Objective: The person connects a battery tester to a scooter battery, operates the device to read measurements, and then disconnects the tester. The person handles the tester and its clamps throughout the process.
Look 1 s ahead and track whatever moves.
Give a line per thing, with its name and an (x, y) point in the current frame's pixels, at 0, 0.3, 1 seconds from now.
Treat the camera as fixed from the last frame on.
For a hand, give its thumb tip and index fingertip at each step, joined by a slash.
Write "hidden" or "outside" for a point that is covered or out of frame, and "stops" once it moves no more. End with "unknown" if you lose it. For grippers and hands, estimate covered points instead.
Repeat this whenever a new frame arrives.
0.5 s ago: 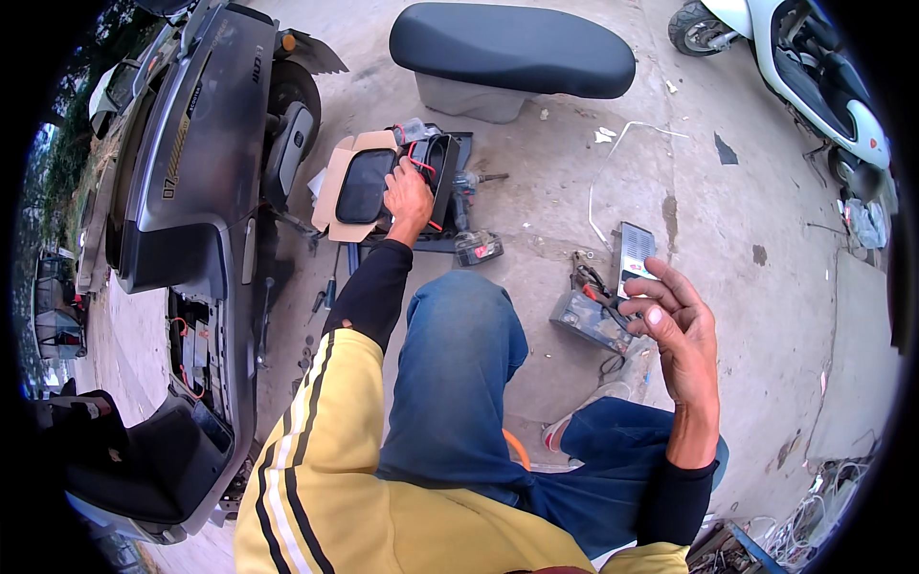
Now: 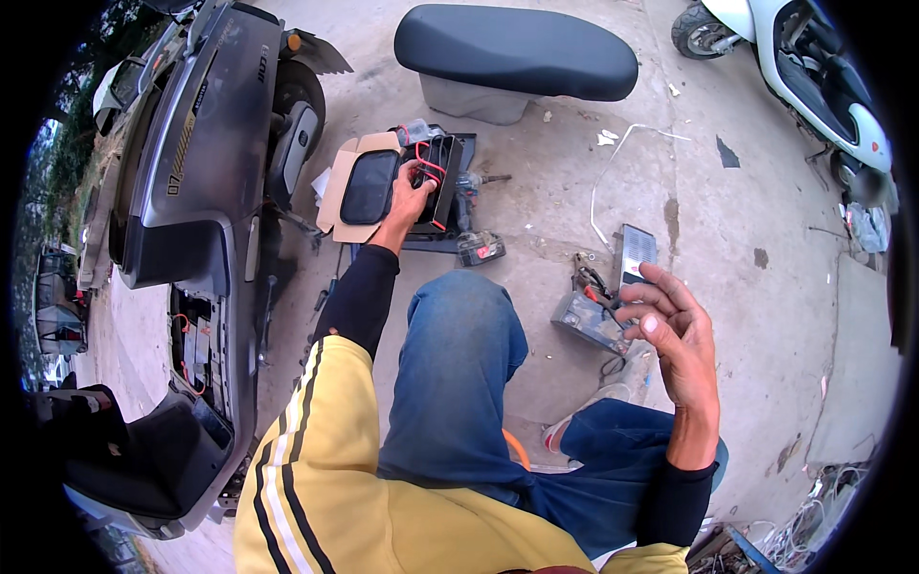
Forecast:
left hand: (433, 184)/(415, 161) (433, 194)/(414, 166) (452, 186)/(425, 162)

